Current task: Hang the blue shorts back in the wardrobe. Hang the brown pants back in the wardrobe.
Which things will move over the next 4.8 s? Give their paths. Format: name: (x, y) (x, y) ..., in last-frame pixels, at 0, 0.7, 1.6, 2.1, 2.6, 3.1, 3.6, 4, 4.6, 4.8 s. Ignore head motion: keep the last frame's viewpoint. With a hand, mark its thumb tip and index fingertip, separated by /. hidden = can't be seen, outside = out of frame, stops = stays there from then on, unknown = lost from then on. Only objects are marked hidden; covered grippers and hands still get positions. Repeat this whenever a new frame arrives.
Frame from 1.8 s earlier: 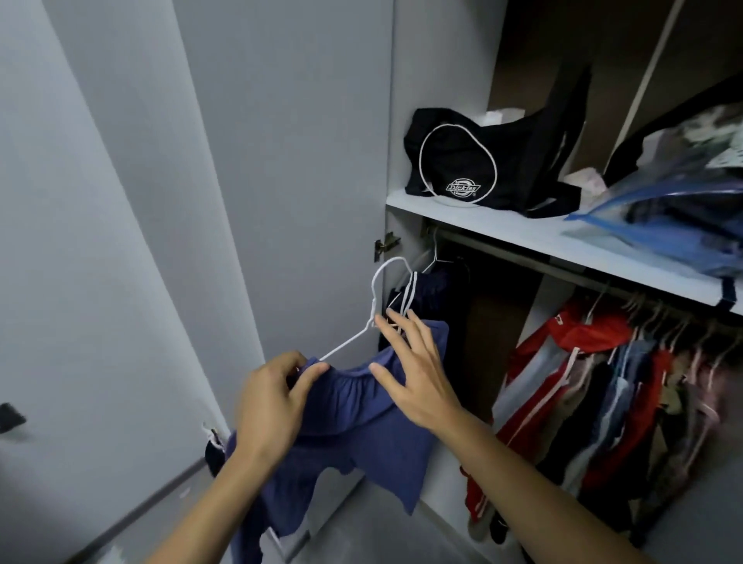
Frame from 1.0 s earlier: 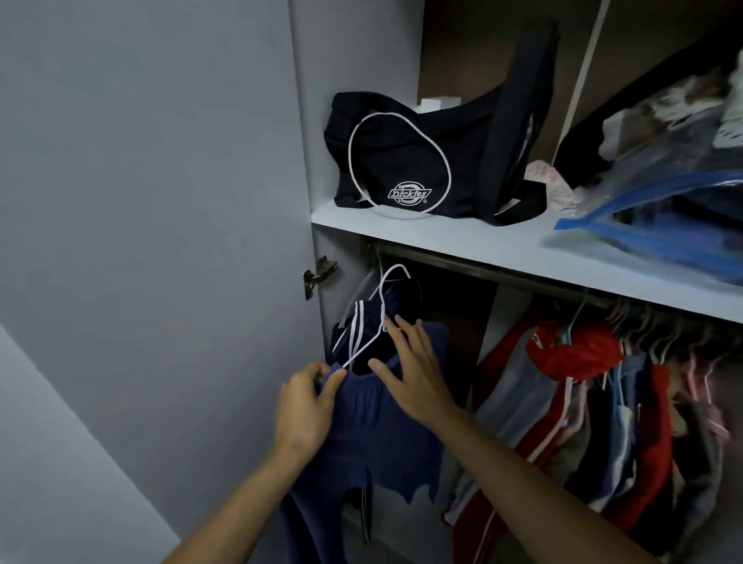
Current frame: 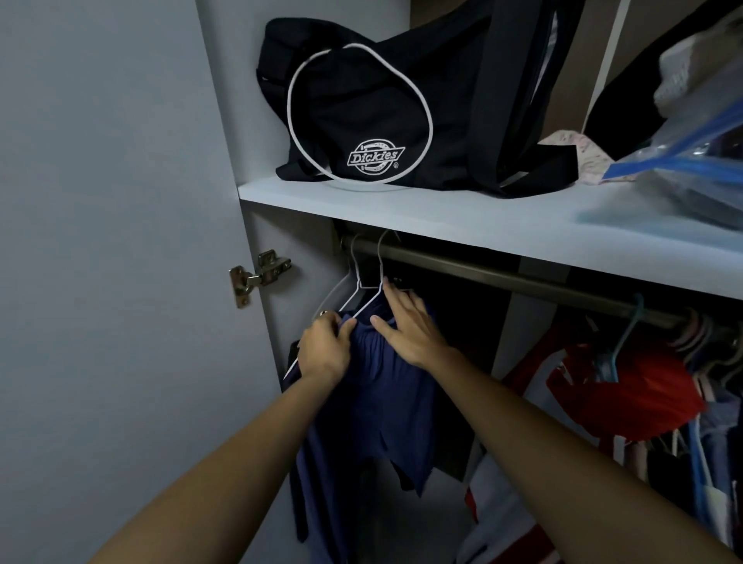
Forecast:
blue shorts on white hanger: (374, 407) (361, 397) (359, 442) stops
left hand: (350, 317)/(344, 336) (335, 343)/(322, 336) unknown
right hand: (373, 317)/(387, 278) (363, 330)/(374, 287) unknown

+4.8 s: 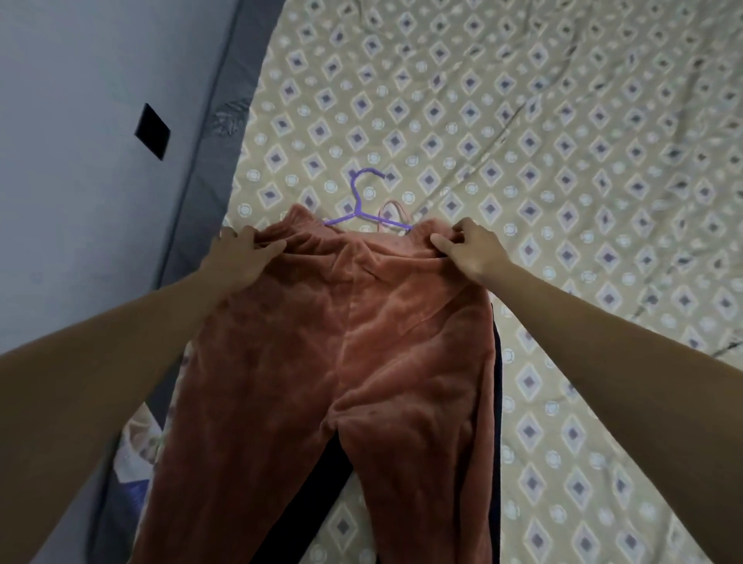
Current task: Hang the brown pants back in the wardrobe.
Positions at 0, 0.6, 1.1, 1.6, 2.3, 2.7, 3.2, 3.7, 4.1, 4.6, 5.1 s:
brown pants on purple hanger: (339, 378) (374, 410) hidden hidden hidden hidden hidden hidden hidden hidden hidden
left hand: (286, 242)/(257, 241) (281, 203)/(245, 238) unknown
right hand: (433, 236)/(452, 235) (595, 199)/(621, 190) unknown

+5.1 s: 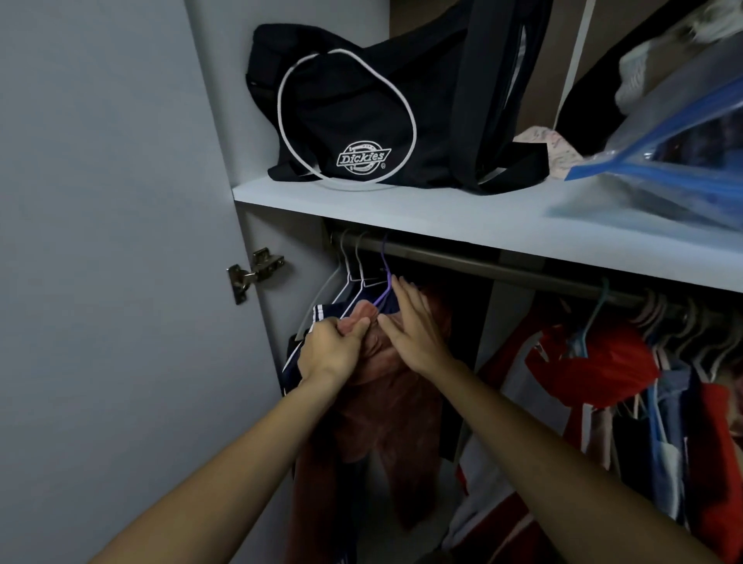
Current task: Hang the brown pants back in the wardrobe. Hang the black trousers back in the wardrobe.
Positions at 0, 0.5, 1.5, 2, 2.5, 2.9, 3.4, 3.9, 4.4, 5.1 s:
brown pants on purple hanger: (374, 413) (366, 414) (372, 344) stops
left hand: (366, 315)/(353, 337) (351, 313)/(338, 332) (162, 427)/(129, 374) unknown
right hand: (380, 314)/(394, 277) (364, 309)/(374, 277) (207, 394)/(215, 343) unknown

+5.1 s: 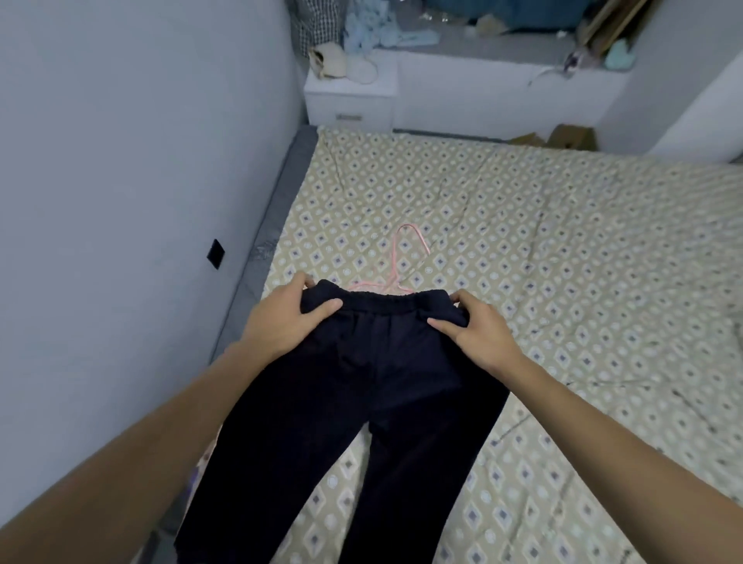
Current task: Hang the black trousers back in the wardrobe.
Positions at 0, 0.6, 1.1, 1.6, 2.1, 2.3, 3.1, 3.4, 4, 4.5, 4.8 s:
black trousers on pink hanger: (366, 395) outside hidden hidden hidden hidden hidden hidden hidden hidden hidden
left hand: (339, 300)/(315, 292) outside unknown
right hand: (428, 319)/(443, 314) outside unknown

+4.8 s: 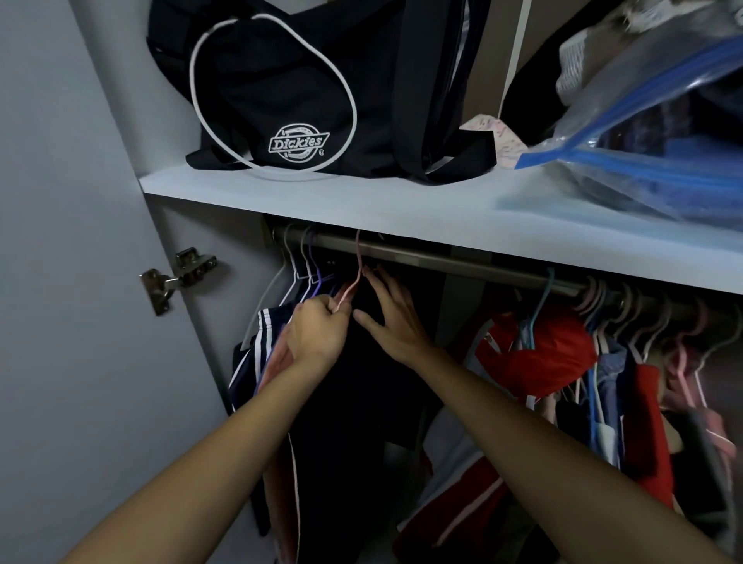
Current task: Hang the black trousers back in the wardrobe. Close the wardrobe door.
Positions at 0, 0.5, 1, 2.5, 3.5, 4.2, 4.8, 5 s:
black trousers on pink hanger: (354, 413) (338, 418) (333, 419) (356, 394) stops
left hand: (346, 300)/(338, 322) (320, 309)/(318, 316) (318, 332)/(300, 309) unknown
right hand: (355, 309)/(368, 270) (332, 316)/(343, 277) (337, 328)/(355, 285) unknown

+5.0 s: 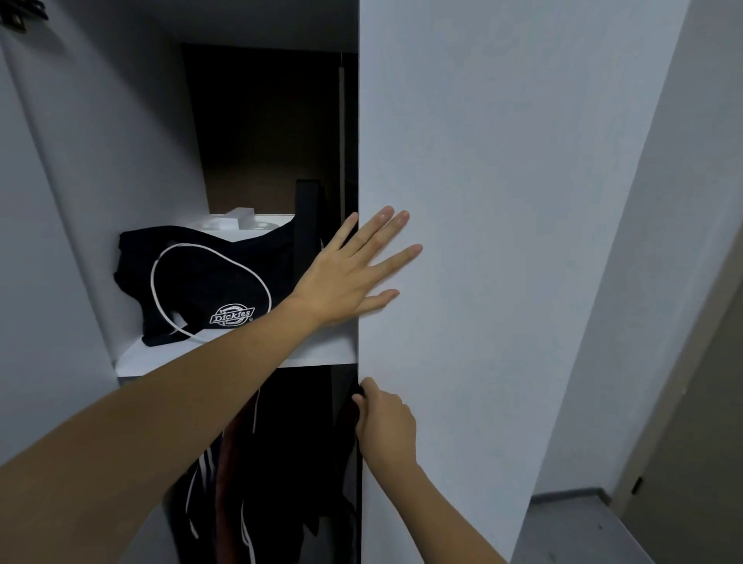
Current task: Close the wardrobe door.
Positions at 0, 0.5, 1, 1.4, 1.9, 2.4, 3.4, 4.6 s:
white wardrobe door with black handle: (476, 291) (489, 285) (501, 345) stops
plain white wardrobe door: (41, 302) (41, 302) (41, 302) (41, 302) outside outside (161, 382) (217, 234)
left hand: (395, 282)/(412, 236) (393, 283)/(411, 237) (252, 418)/(254, 342) unknown
right hand: (364, 392)/(368, 406) (362, 389)/(367, 403) (321, 553)/(325, 520) outside outside outside (265, 563)/(289, 478) (331, 418)/(394, 367)

